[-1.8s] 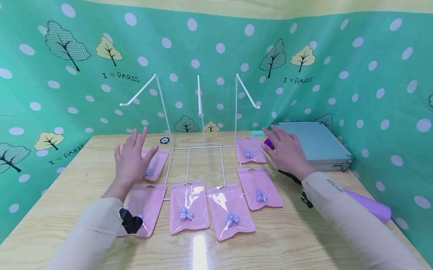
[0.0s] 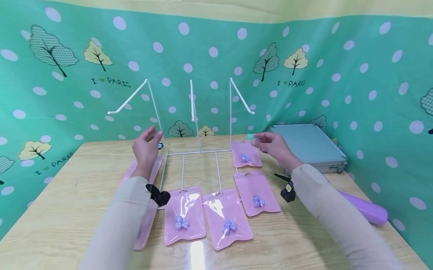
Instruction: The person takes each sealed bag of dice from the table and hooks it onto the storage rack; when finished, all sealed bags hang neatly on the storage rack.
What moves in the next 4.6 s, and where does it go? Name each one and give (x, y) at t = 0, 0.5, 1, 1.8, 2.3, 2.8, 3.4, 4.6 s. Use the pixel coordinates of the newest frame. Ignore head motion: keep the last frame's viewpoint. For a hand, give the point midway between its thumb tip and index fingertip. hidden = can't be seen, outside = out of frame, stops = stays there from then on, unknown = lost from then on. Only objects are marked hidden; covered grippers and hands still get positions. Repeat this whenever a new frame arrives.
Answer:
pink sealed bag of dice: (246, 154) (246, 154) (246, 154) (246, 154) (245, 153) (246, 153) (245, 148) (249, 145)
right hand: (251, 139) (250, 141) (252, 149) (254, 158) (255, 153) (253, 152) (252, 147) (260, 148)

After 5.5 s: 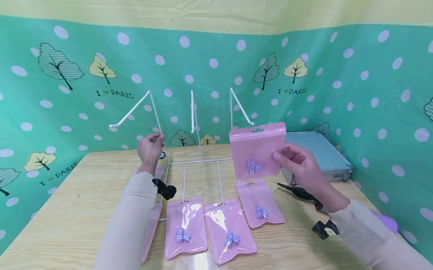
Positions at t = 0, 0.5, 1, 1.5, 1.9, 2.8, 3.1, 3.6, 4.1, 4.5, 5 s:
pink sealed bag of dice: (257, 151) (253, 149) (249, 148) (244, 139) (240, 131) (234, 118) (233, 116) (232, 114) stops
right hand: (271, 156) (269, 152) (263, 149) (257, 142) (251, 132) (244, 120) (244, 118) (243, 118) (245, 119) (245, 122) (251, 123)

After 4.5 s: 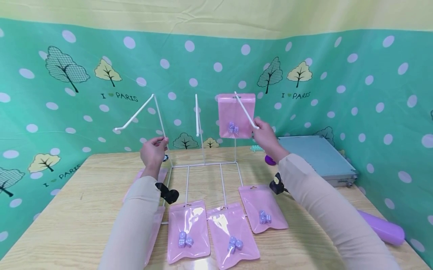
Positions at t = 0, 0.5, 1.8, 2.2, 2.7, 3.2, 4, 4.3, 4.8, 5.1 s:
pink sealed bag of dice: (262, 208) (262, 208) (262, 208) (262, 208) (263, 208) (262, 207) (262, 202) (263, 199) (261, 193) (263, 188)
right hand: (248, 125) (254, 126) (253, 186) (253, 192) (253, 191) (255, 191) (261, 183) (264, 180) (266, 176) (268, 173)

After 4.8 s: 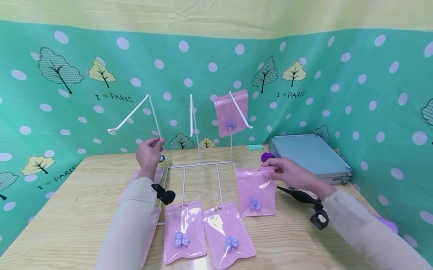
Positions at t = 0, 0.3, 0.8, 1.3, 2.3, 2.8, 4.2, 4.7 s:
pink sealed bag of dice: (256, 192) (258, 187) (264, 180) (262, 171) (252, 153) (255, 154) (246, 151) (240, 138)
right hand: (262, 175) (264, 172) (270, 164) (274, 155) (263, 128) (265, 132) (259, 134) (253, 124)

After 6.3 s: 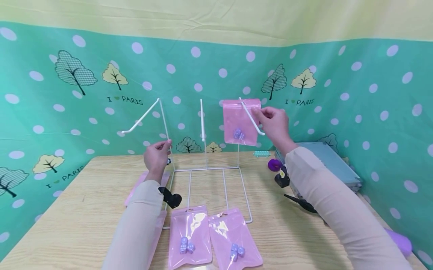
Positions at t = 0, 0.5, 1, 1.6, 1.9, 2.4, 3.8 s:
right hand: (252, 110) (253, 110) (254, 111) (261, 126) (256, 147) (243, 190) (236, 221)

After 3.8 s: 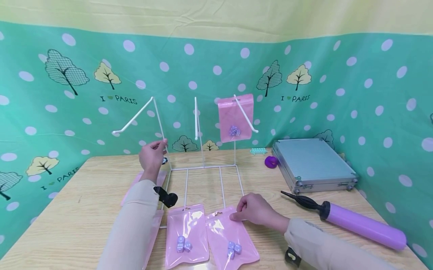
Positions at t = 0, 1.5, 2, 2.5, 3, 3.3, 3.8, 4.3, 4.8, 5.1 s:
pink sealed bag of dice: (231, 238) (242, 219) (241, 201) (224, 200) (205, 187) (199, 177) (200, 168) (198, 155) (197, 147) (197, 141)
right hand: (233, 219) (249, 196) (248, 184) (234, 178) (220, 162) (216, 154) (214, 145) (211, 137) (208, 128) (208, 124)

